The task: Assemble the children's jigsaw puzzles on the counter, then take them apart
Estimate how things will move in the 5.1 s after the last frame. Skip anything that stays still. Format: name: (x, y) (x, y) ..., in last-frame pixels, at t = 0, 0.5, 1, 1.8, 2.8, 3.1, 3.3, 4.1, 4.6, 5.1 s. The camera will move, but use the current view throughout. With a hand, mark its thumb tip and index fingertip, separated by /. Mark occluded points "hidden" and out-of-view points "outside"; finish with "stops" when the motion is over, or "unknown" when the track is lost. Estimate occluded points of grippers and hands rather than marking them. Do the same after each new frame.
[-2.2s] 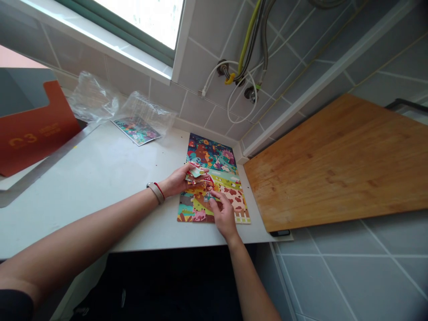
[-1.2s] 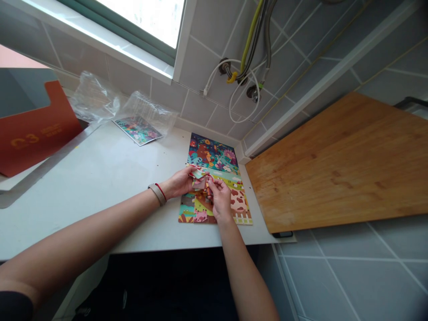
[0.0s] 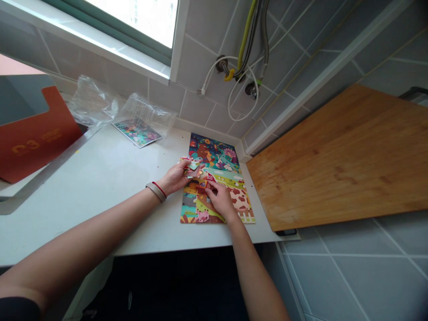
stack of jigsaw pieces: (193, 165) (194, 170) (197, 173) (192, 169) (191, 168) (192, 167) (191, 167) (193, 168) (189, 164) (188, 162)
left hand: (193, 163)/(194, 160) (195, 166)/(199, 163) (199, 170)/(206, 167) (192, 165)/(193, 161) (191, 164)/(192, 161) (192, 165)/(192, 161) (191, 164)/(192, 161) (196, 165)/(198, 162) (189, 160)/(188, 156) (188, 160)/(186, 155)
right hand: (205, 189)/(204, 182) (210, 182)/(210, 180) (202, 184)/(204, 174) (209, 179)/(216, 174) (202, 176)/(203, 174) (201, 175)/(204, 173) (201, 176)/(205, 174) (201, 178)/(204, 173) (210, 173)/(212, 167) (203, 168)/(206, 173)

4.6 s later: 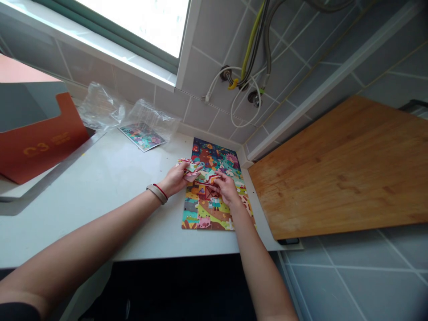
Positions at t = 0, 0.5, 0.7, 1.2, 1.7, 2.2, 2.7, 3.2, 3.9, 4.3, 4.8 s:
red barn door jigsaw piece: (213, 179) (211, 177) (212, 176) (210, 179) (211, 184) (212, 189) stops
pink pig jigsaw piece: hidden hidden hidden hidden (198, 177) (194, 210) (192, 220) stops
left hand: (192, 165)/(191, 160) (191, 164)/(190, 160) (191, 164)/(190, 161) (192, 164)/(189, 160) (197, 167)/(198, 165) (194, 164)/(192, 164) (194, 165)/(192, 164) (195, 165)/(193, 164) stops
right hand: (212, 179)/(215, 173) (206, 173)/(208, 178) (206, 173)/(208, 179) (206, 174)/(205, 172) (197, 177)/(199, 176) (192, 210)/(193, 204) (193, 215)/(191, 210) (192, 218)/(183, 216) (193, 221)/(192, 208) (191, 230)/(190, 214) (191, 228)/(191, 212)

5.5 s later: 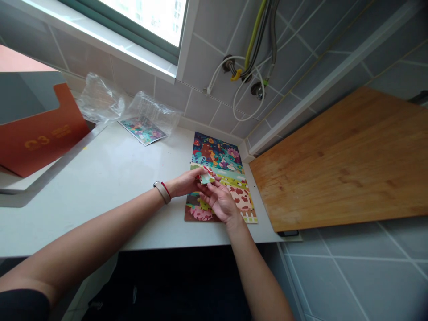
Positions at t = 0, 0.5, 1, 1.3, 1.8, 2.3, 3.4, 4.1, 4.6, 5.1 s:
stack of jigsaw pieces: (205, 176) (206, 174) (200, 167) (197, 164) (197, 164) (197, 165) (203, 177) (196, 166) (195, 165) (196, 169)
yellow-green chicken jigsaw piece: hidden (206, 183) (202, 184) (206, 186) (198, 196) (194, 199) stops
barn window jigsaw piece: hidden hidden hidden hidden hidden hidden (208, 182) (200, 182) (199, 182) (197, 185)
left hand: (209, 173)/(217, 178) (209, 170)/(216, 172) (200, 162)/(206, 159) (197, 160)/(202, 158) (197, 160)/(200, 158) (196, 161)/(201, 158) (208, 172)/(216, 174) (196, 160)/(202, 159) (194, 159)/(200, 158) (195, 163)/(200, 161)
right hand: (207, 183)/(208, 179) (207, 182)/(210, 177) (204, 182)/(206, 180) (203, 188)/(216, 174) (199, 190)/(203, 187) (196, 195)/(197, 197) (205, 183)/(209, 180) (201, 188)/(205, 178) (194, 184)/(201, 186) (195, 185)/(195, 181)

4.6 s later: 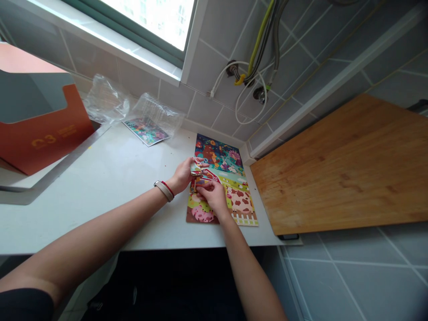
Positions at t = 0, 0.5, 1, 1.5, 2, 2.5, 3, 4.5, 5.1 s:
stack of jigsaw pieces: (198, 167) (199, 170) (197, 171) (199, 173) (203, 177) (197, 165) (192, 164) (206, 165) (209, 166)
red barn roof jigsaw piece: hidden hidden hidden hidden (209, 178) (206, 180) (200, 175) (204, 177) (208, 176)
left hand: (196, 160)/(202, 159) (197, 165)/(202, 163) (195, 163)/(200, 163) (200, 167)/(205, 166) (209, 172)/(214, 173) (198, 162)/(203, 161) (189, 158)/(195, 157) (209, 162)/(213, 167) (208, 169)/(205, 164)
right hand: (196, 186)/(203, 187) (197, 186)/(197, 183) (198, 185)/(197, 181) (199, 183)/(200, 184) (213, 177)/(205, 177) (205, 181)/(209, 173) (201, 175)/(202, 173) (207, 173)/(204, 176) (212, 173)/(208, 173)

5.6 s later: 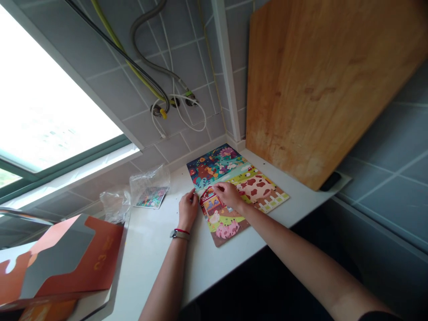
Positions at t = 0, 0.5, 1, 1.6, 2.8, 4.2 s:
left hand: (196, 194)/(197, 189) (198, 193)/(198, 190) (198, 194)/(198, 192) (195, 193)/(196, 192) (194, 208)/(197, 208) (223, 245)/(211, 223)
right hand: (213, 187)/(211, 192) (210, 199)/(205, 191) (206, 203)/(204, 193) (206, 202)/(207, 192) (281, 169)/(272, 179) (275, 179)/(270, 186)

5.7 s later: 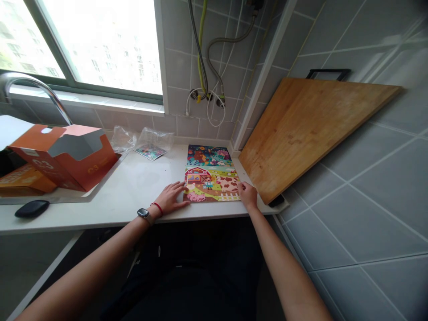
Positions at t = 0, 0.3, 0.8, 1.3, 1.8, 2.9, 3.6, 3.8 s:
left hand: (189, 203)/(188, 191) (177, 180)/(178, 176) (190, 168)/(189, 162) (189, 173)/(187, 165) (189, 174)/(187, 166) (189, 177)/(187, 166) (181, 158)/(183, 159) (181, 167)/(185, 166)
right hand: (240, 182)/(238, 188) (235, 185)/(232, 186) (219, 163)/(217, 164) (209, 167)/(206, 167) (206, 169)/(203, 169) (193, 171)/(190, 170) stops

